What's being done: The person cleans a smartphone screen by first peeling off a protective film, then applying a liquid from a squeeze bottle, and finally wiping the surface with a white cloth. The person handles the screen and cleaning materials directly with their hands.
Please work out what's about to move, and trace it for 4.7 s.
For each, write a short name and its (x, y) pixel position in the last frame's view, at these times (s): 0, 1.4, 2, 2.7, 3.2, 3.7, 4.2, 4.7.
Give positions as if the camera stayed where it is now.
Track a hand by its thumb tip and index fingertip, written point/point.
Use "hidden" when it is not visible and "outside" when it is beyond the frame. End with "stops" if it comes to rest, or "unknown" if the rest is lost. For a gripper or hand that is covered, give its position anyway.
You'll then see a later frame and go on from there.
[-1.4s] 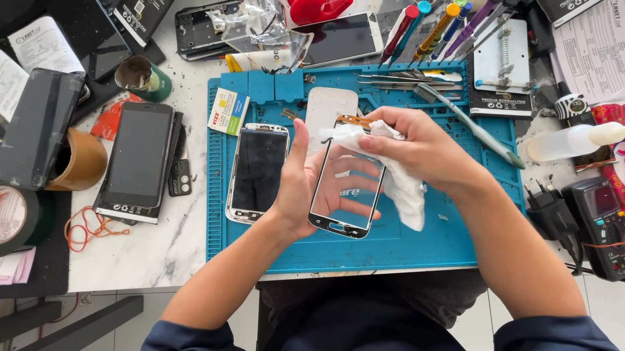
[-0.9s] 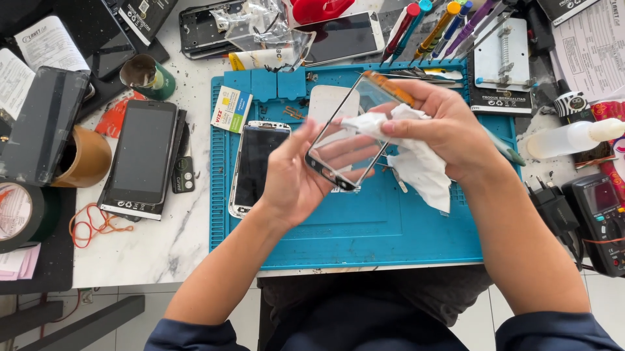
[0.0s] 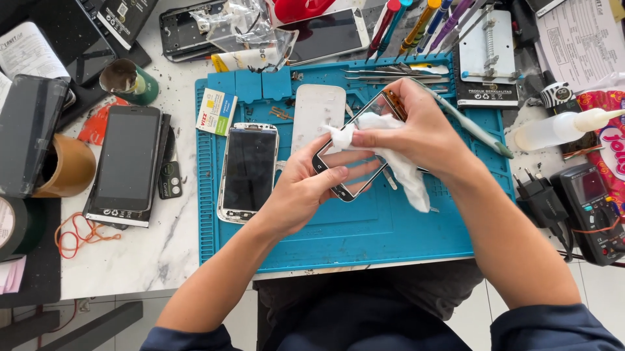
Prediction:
clear phone screen glass with black border: (359, 146) (351, 155) (357, 185) (352, 185) (356, 181) (339, 138) (342, 125) (338, 153)
crumpled white cloth: (393, 156) (393, 149) (401, 171) (398, 176) (402, 172) (414, 117) (395, 136) (381, 162)
left hand: (348, 172)/(355, 131) (341, 165)/(358, 134) (347, 181)/(364, 162) (337, 179)/(363, 163) (339, 177)/(365, 156) (311, 139)/(334, 120) (333, 148)/(337, 113) (339, 147)/(321, 140)
right hand: (351, 133)/(373, 105) (365, 123)/(366, 101) (355, 156)/(364, 144) (353, 155)/(367, 156) (363, 136)/(372, 146) (412, 69)/(412, 75) (381, 100)/(397, 93) (356, 138)/(378, 124)

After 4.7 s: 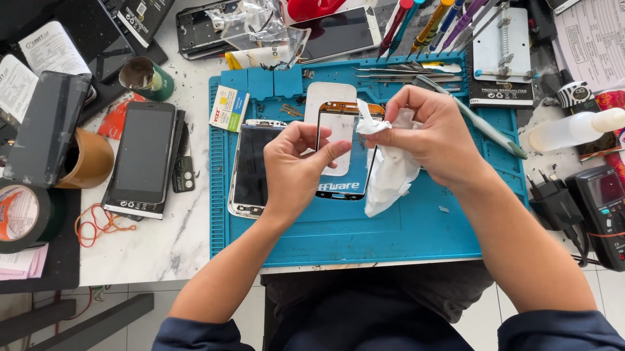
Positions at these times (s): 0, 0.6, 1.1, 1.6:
clear phone screen glass with black border: (348, 151) (353, 151) (358, 149) (339, 162)
crumpled white cloth: (391, 161) (399, 157) (403, 155) (382, 168)
left hand: (349, 146)/(331, 139) (337, 143)/(345, 130) (336, 141)/(341, 130) (335, 135)/(323, 148)
right hand: (366, 137)/(389, 123) (376, 127)/(389, 100) (381, 128)/(397, 117) (360, 142)/(376, 130)

